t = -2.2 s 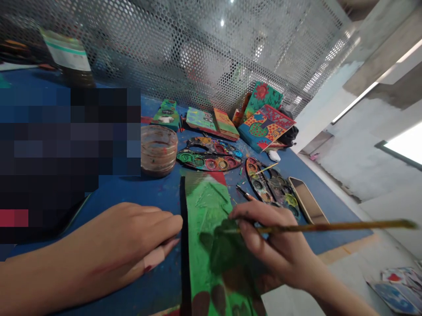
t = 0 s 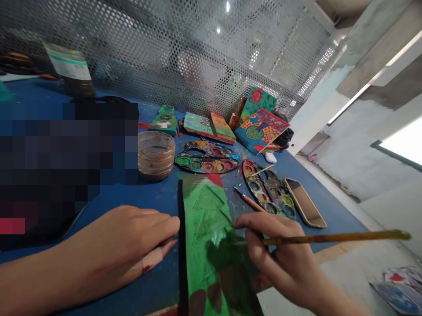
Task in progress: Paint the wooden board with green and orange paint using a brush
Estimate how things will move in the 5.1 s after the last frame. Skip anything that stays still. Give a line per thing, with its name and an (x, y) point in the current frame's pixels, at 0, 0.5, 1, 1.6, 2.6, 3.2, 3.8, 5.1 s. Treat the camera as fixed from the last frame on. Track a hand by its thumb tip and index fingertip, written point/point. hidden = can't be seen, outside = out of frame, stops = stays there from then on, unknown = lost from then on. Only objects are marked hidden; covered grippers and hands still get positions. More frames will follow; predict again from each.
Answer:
long painted wooden board: (212, 248) (212, 248) (212, 248) (212, 248) (212, 248) (212, 248) (212, 248) (224, 299)
yellow-handled paintbrush: (322, 239) (326, 238) (331, 216) (255, 197) (255, 165) (269, 207) (297, 284) (297, 284)
right hand: (246, 241)/(231, 239) (248, 240)/(235, 239) (247, 221)/(238, 226) (216, 205)/(205, 208) (226, 169)/(223, 170) (243, 184)/(241, 173) outside/(268, 258) outside

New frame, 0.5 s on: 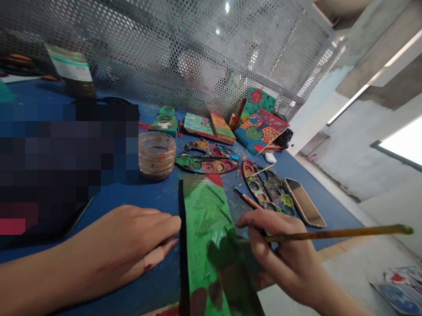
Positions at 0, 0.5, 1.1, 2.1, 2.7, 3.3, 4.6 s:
long painted wooden board: (214, 248) (214, 248) (214, 248) (214, 248) (214, 248) (214, 248) (224, 297)
yellow-handled paintbrush: (323, 234) (328, 213) (255, 196) (255, 165) (269, 206) (296, 281) (296, 281)
right hand: (248, 238)/(235, 238) (247, 220)/(238, 224) (216, 205)/(206, 207) (226, 169)/(224, 170) (243, 184)/(241, 173) outside/(268, 257) outside

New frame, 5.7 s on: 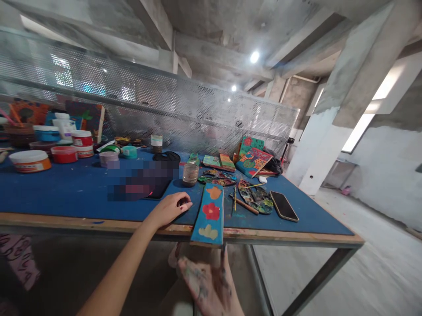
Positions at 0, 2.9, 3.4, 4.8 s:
right hand: (224, 250)/(196, 255) (215, 142)/(223, 131) unknown

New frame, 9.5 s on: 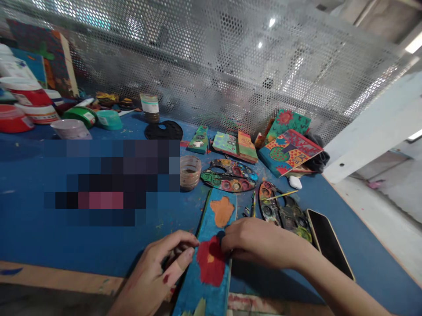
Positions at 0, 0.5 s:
right hand: (228, 255)/(228, 262) (218, 289)/(220, 287)

